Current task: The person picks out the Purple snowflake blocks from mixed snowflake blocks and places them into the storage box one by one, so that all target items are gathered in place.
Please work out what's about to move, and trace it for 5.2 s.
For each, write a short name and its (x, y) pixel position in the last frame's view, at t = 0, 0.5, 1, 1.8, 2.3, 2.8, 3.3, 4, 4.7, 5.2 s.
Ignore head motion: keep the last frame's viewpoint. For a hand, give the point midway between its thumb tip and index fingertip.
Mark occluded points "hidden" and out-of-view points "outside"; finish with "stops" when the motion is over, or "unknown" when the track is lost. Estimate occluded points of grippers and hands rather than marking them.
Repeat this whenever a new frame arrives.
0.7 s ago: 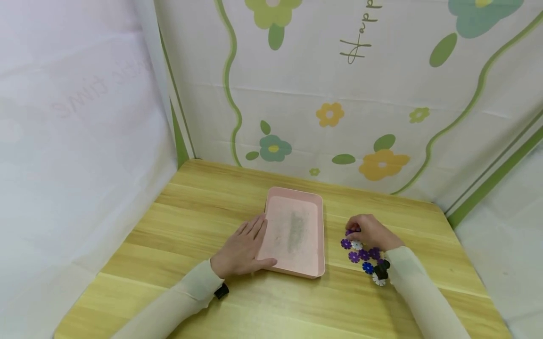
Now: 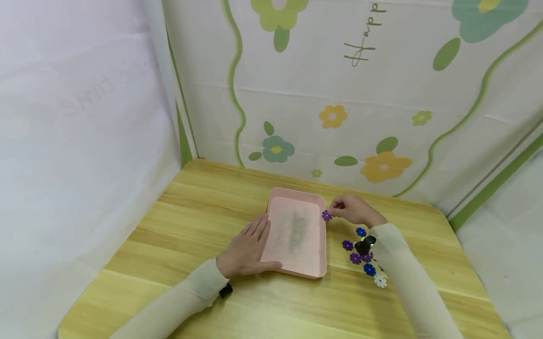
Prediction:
purple snowflake block: (327, 216) (289, 205) (279, 201) stops
purple snowflake block: (348, 245) (348, 245) (348, 245) (348, 245) (348, 245) (348, 245) (347, 246) (325, 217) (279, 213) (276, 214)
right hand: (330, 215) (296, 206) (283, 203) (316, 211) (345, 239) (347, 246) (346, 247) (329, 217) (283, 212) (281, 213)

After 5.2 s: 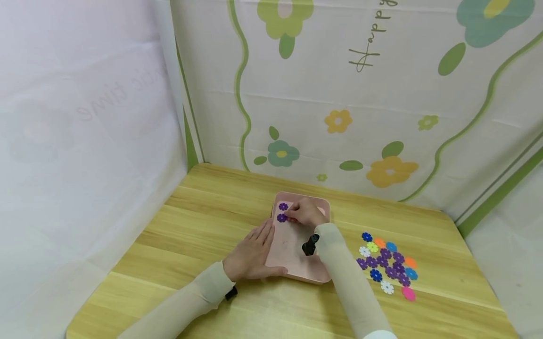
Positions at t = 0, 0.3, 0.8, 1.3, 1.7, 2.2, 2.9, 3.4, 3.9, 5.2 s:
purple snowflake block: (362, 264) (362, 264) (362, 264) (362, 264) (362, 264) (362, 265) (342, 247) (296, 232) (281, 231) (281, 230)
right hand: (287, 217) (298, 220) (341, 237) (365, 266) (362, 268) (359, 269) (348, 248) (301, 233) (284, 232) (368, 249)

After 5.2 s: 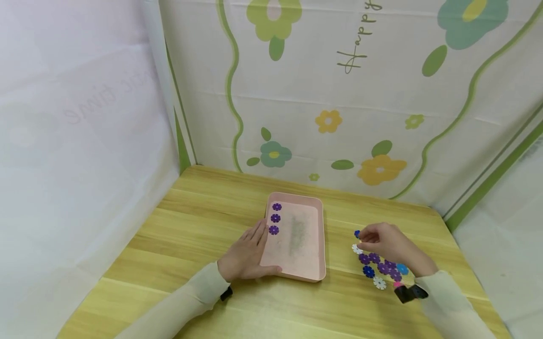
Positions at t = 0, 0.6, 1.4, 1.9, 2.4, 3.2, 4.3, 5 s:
purple snowflake block: (364, 259) (364, 259) (357, 254) (313, 241) (278, 239) (271, 245) stops
right hand: (359, 245) (364, 263) (360, 254) (316, 241) (280, 237) (283, 238) (381, 251) (379, 255)

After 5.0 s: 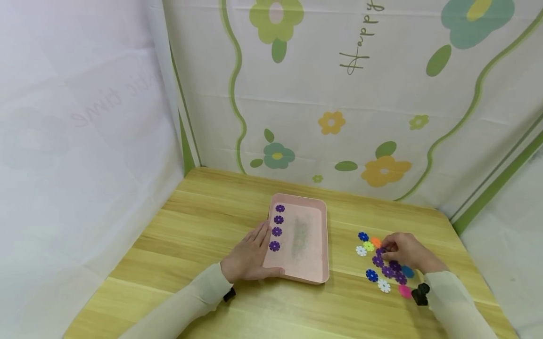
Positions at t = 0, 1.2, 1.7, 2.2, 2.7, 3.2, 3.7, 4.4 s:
purple snowflake block: (381, 252) (348, 247) (302, 250) (274, 259) stops
right hand: (383, 258) (355, 248) (306, 252) (277, 258) (275, 261) (322, 247) (381, 254) (394, 260)

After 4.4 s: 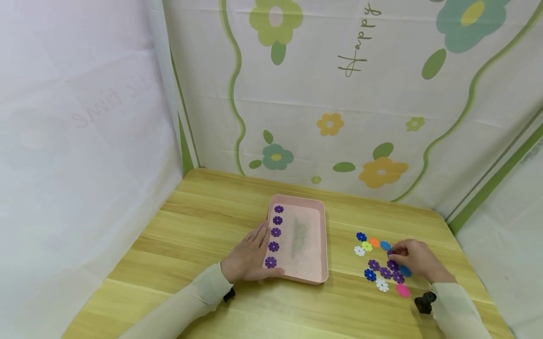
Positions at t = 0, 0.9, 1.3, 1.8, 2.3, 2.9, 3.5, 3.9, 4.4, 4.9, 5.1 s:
purple snowflake block: (392, 254) (379, 245) (346, 220) (310, 208) (307, 211) stops
right hand: (392, 260) (382, 245) (348, 219) (313, 207) (308, 210) (313, 210) (357, 227) (384, 253) (392, 270) stops

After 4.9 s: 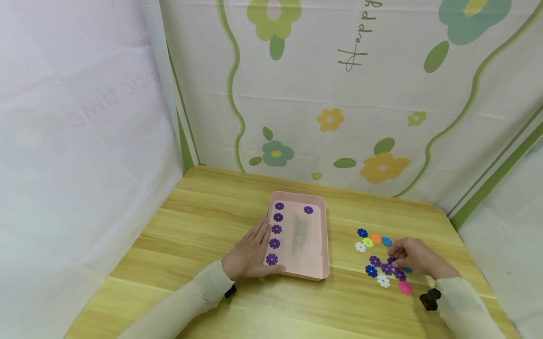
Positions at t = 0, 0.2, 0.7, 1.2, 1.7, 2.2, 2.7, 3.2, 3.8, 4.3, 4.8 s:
purple snowflake block: (393, 261) (392, 261) (375, 245) (333, 222) (312, 216) (309, 220) stops
right hand: (395, 265) (395, 266) (377, 245) (336, 221) (314, 215) (310, 218) (323, 216) (370, 241) (402, 271) (400, 278) (400, 272)

